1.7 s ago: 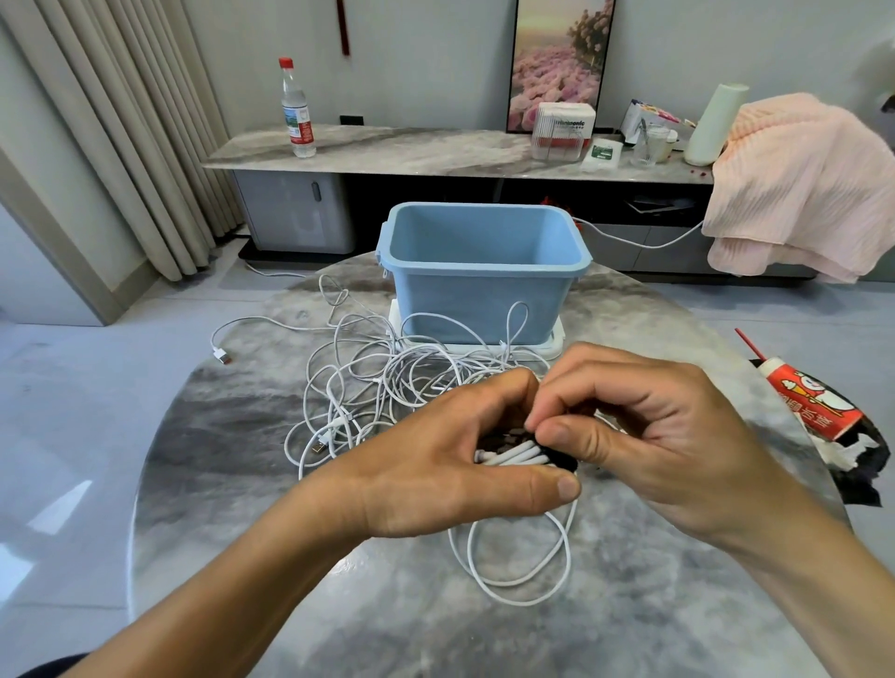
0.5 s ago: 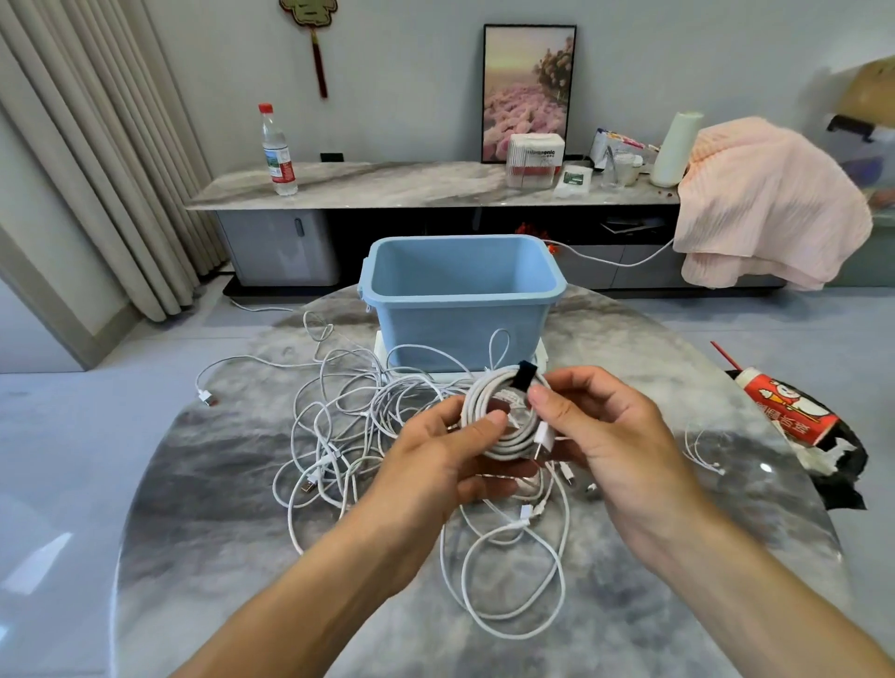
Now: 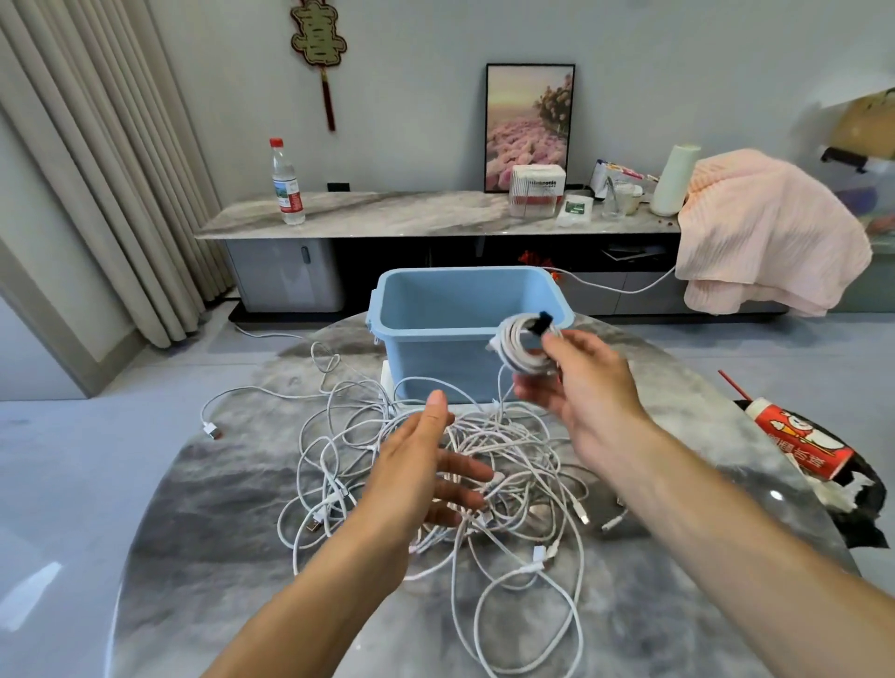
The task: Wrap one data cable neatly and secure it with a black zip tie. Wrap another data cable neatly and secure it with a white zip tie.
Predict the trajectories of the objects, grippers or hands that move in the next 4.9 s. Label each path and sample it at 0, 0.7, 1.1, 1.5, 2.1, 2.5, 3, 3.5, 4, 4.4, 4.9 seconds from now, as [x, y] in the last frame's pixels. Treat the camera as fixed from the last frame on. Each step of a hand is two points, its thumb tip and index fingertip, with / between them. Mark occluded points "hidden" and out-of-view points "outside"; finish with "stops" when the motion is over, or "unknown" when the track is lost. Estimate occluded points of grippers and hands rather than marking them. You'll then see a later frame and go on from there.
white data cable: [527, 615] [527, 615] [527, 615] [527, 615] [527, 615] [527, 615] [494, 601] [540, 416] [432, 428] [462, 439] [517, 443]
left hand: [440, 390]/[463, 416] [404, 428]/[405, 434] [384, 432]/[395, 424] [382, 420]/[388, 412] [426, 516]/[431, 500] [459, 520]/[448, 526] [437, 463]/[440, 466] [502, 430]/[518, 480] [426, 375]/[451, 383] [459, 397]/[485, 390] [506, 448]/[532, 486]
right hand: [538, 341]/[537, 341] [504, 471]/[502, 477] [455, 392]/[447, 365] [467, 349]/[466, 365] [516, 439]/[514, 396] [508, 564]/[503, 536] [503, 622]/[515, 627] [593, 401]/[583, 414] [503, 466]/[517, 482] [460, 496]/[492, 517] [541, 418]/[558, 436]

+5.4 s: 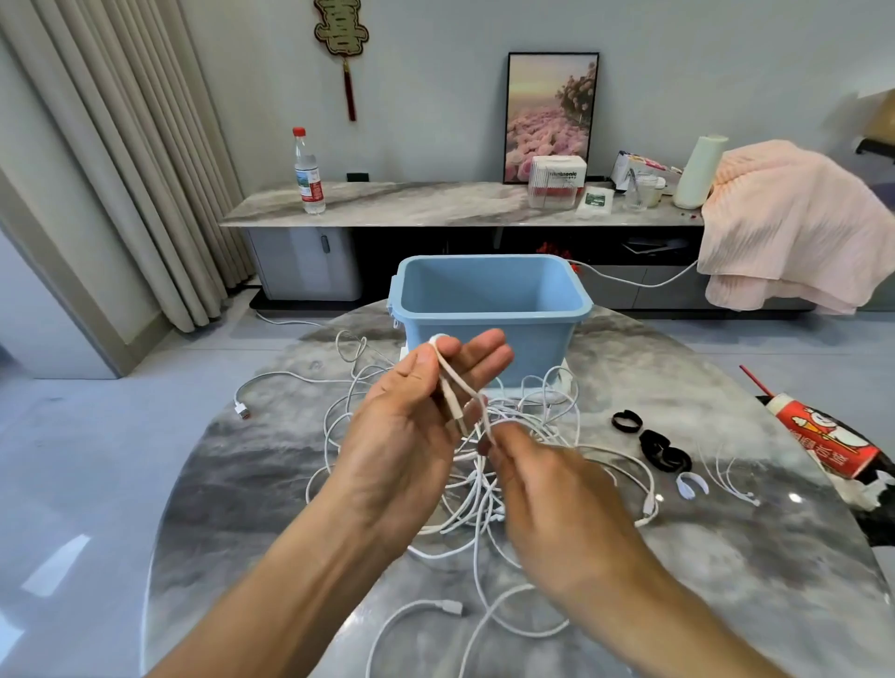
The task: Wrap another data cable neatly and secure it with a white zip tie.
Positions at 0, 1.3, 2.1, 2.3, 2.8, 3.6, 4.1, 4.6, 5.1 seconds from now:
white data cable: [461, 391] [477, 390] [528, 404] [506, 390] [488, 381] [506, 401] [498, 385] [549, 418] [461, 365]
left hand: [440, 350]/[464, 355] [472, 370]/[495, 362] [522, 394]/[556, 429] [490, 373]/[521, 398] [477, 378]/[496, 395] [496, 380]/[519, 392] [496, 386]/[511, 401] [531, 395]/[578, 422] [463, 370]/[489, 371]
right hand: [484, 453]/[477, 452] [498, 420]/[477, 427] [543, 375]/[554, 389] [535, 378]/[527, 404] [451, 454]/[485, 485] [543, 377]/[530, 391] [484, 433]/[506, 456] [561, 367]/[570, 381] [455, 471]/[456, 487]

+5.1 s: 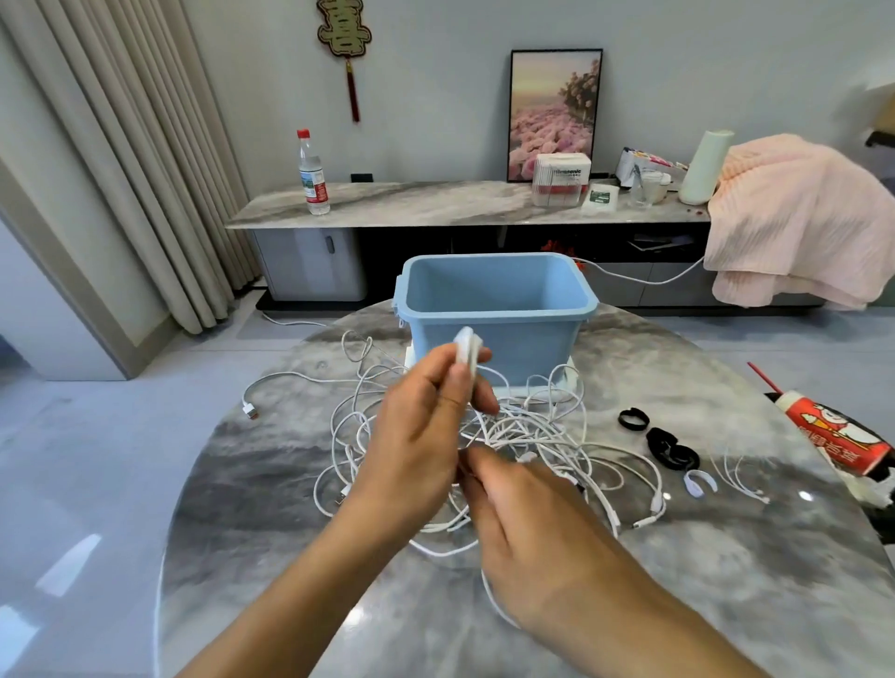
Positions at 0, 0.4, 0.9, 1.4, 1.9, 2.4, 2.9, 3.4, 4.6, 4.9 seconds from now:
white data cable: [467, 363] [548, 417] [531, 415] [493, 437] [509, 427] [505, 429] [509, 446] stops
white cable tie: [699, 481] [699, 481] [699, 481] [699, 481] [699, 481] [699, 481] [699, 481] hidden [522, 426] [513, 411]
left hand: [469, 368]/[495, 369] [539, 408]/[554, 435] [512, 387]/[545, 423] [478, 381]/[498, 395] [542, 394]/[546, 385] [496, 374]/[545, 393] [512, 411]/[539, 419] [498, 404]/[534, 417] [508, 389]/[512, 428] [506, 386]/[506, 421]
right hand: [462, 468]/[463, 485] [574, 382]/[547, 395] [551, 392]/[534, 408] [514, 410]/[498, 436] [538, 397]/[509, 408] [517, 416]/[506, 454] [711, 479]/[713, 481] [678, 470]/[672, 473] [526, 428]/[542, 445] [524, 434]/[522, 430]

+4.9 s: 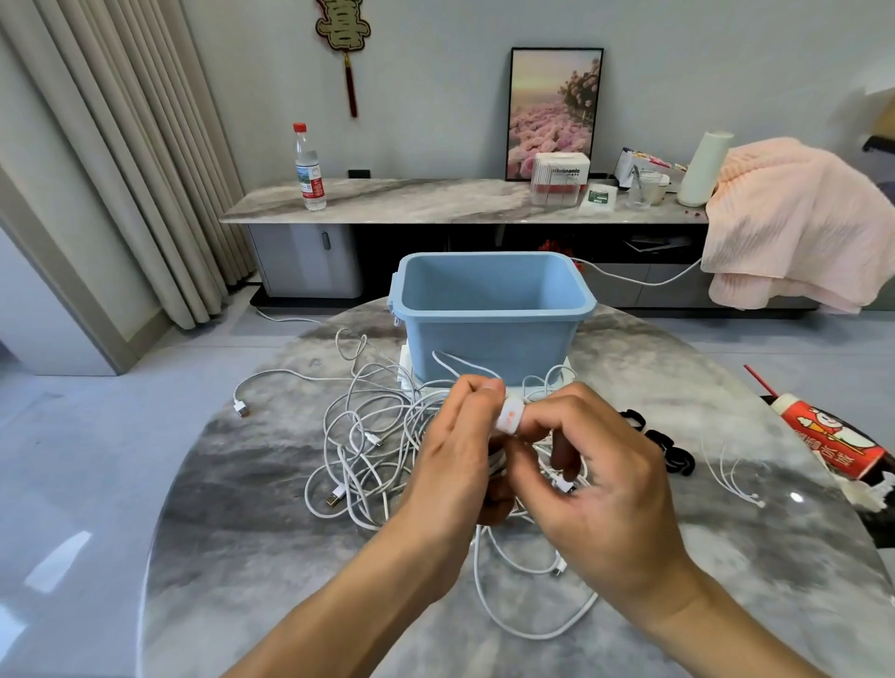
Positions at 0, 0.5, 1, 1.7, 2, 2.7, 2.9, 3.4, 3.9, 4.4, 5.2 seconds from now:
white data cable: [501, 445] [509, 435] [546, 451] [515, 434] [515, 450] [522, 446] [530, 450] [538, 445] [506, 444] [509, 448] [528, 389]
white cable tie: [509, 415] [524, 413] [568, 458] [525, 396] [530, 414] [552, 418] [557, 411] [559, 434] [542, 427] [542, 436] [553, 371]
left hand: [502, 387]/[501, 424] [509, 378]/[508, 408] [557, 410]/[534, 435] [522, 384]/[520, 426] [532, 392]/[514, 430] [538, 399]/[533, 418] [549, 399]/[536, 422] [555, 414]/[542, 420] [567, 449]/[529, 440] [565, 453]/[518, 419] [475, 363]/[502, 406]
right hand: [520, 437]/[518, 434] [533, 397]/[528, 402] [548, 415]/[543, 422] [529, 425]/[533, 407] [523, 434]/[531, 414] [538, 426]/[551, 428] [547, 419]/[552, 423] [561, 406]/[563, 406] [544, 421]/[548, 416] [547, 417]/[515, 443] [543, 383]/[531, 380]

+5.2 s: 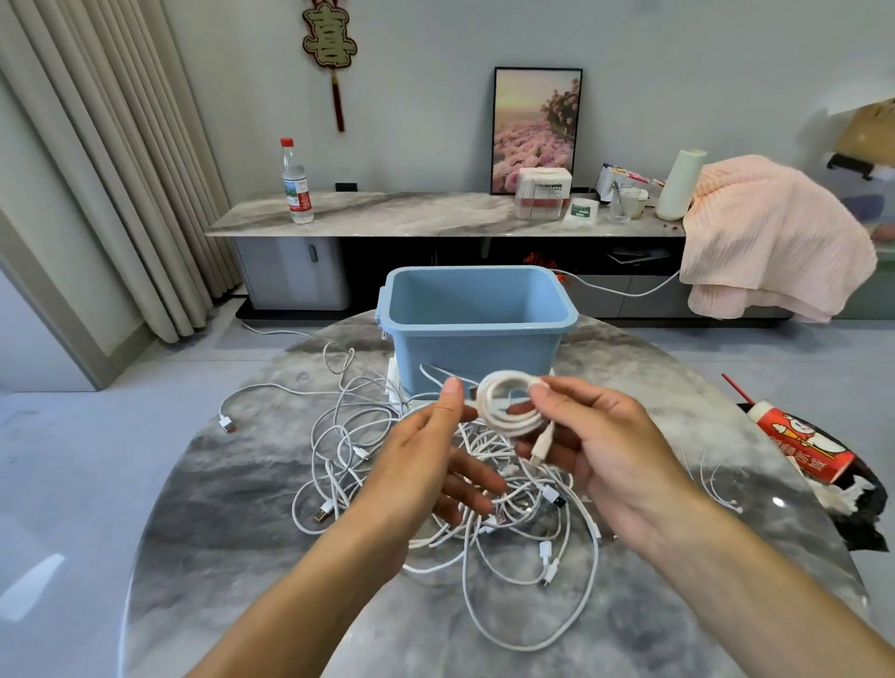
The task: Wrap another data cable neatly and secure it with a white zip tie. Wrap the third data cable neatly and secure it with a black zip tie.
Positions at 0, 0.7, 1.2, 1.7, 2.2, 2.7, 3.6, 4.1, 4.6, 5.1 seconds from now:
white data cable: [512, 404] [485, 319] hidden hidden hidden hidden hidden hidden hidden hidden
white data cable: [529, 612] [529, 612] [529, 612] [486, 617] [509, 411] [434, 434] [466, 405] [506, 439] [469, 405] [441, 414]
left hand: [460, 379]/[487, 420] [449, 440]/[444, 437] [433, 545]/[420, 542] [481, 556]/[462, 528] [493, 412]/[499, 424] [440, 406]/[468, 369] [449, 379]/[466, 364] [496, 410]/[503, 444] [456, 381]/[493, 376] [445, 387]/[469, 379]
right hand: [526, 397]/[515, 394] [504, 496]/[503, 498] [514, 528]/[497, 479] [503, 649]/[493, 606] [545, 410]/[574, 398] [485, 455]/[475, 403] [510, 422]/[511, 444] [492, 450]/[505, 453] [507, 404]/[494, 421] [441, 479]/[457, 513]

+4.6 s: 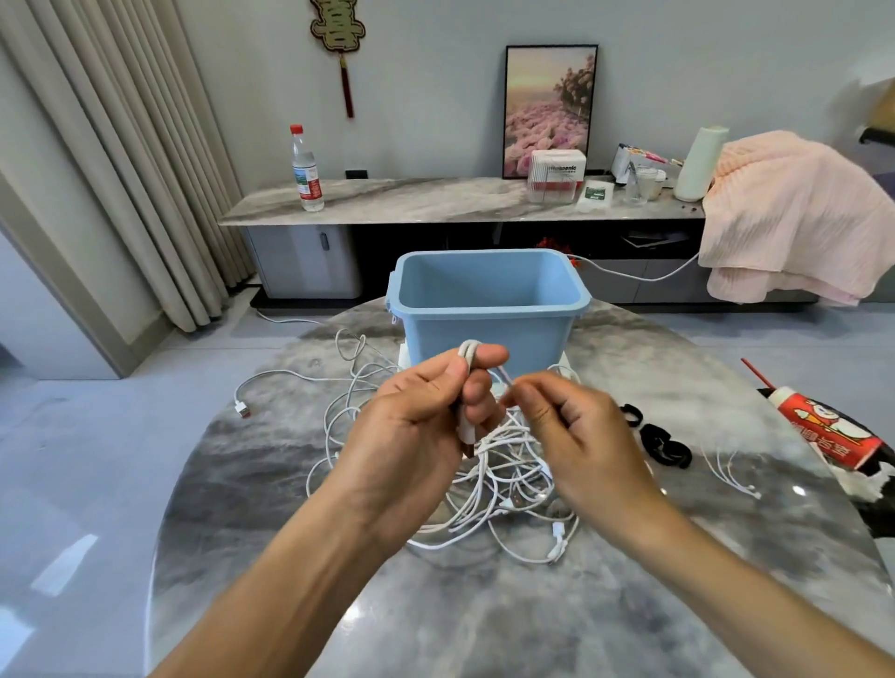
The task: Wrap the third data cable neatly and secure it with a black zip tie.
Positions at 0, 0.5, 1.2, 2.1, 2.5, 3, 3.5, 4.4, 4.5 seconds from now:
white data cable: [475, 380] [447, 388] [522, 391] [474, 377] [506, 382] [455, 367] [435, 354] [473, 393] [472, 383]
left hand: [465, 361]/[502, 355] [454, 368]/[478, 360] [506, 377]/[527, 431] [475, 368]/[495, 400] [489, 364]/[518, 402] [430, 341]/[455, 345] [448, 353]/[461, 356] [402, 335]/[415, 376] [382, 321]/[400, 360]
right hand: [516, 385]/[504, 403] [450, 459]/[466, 493] [537, 368]/[554, 383] [489, 399]/[507, 429] [535, 358]/[532, 391] [478, 402]/[489, 470] [442, 470]/[454, 487] [539, 411]/[549, 431] [548, 399]/[556, 425]

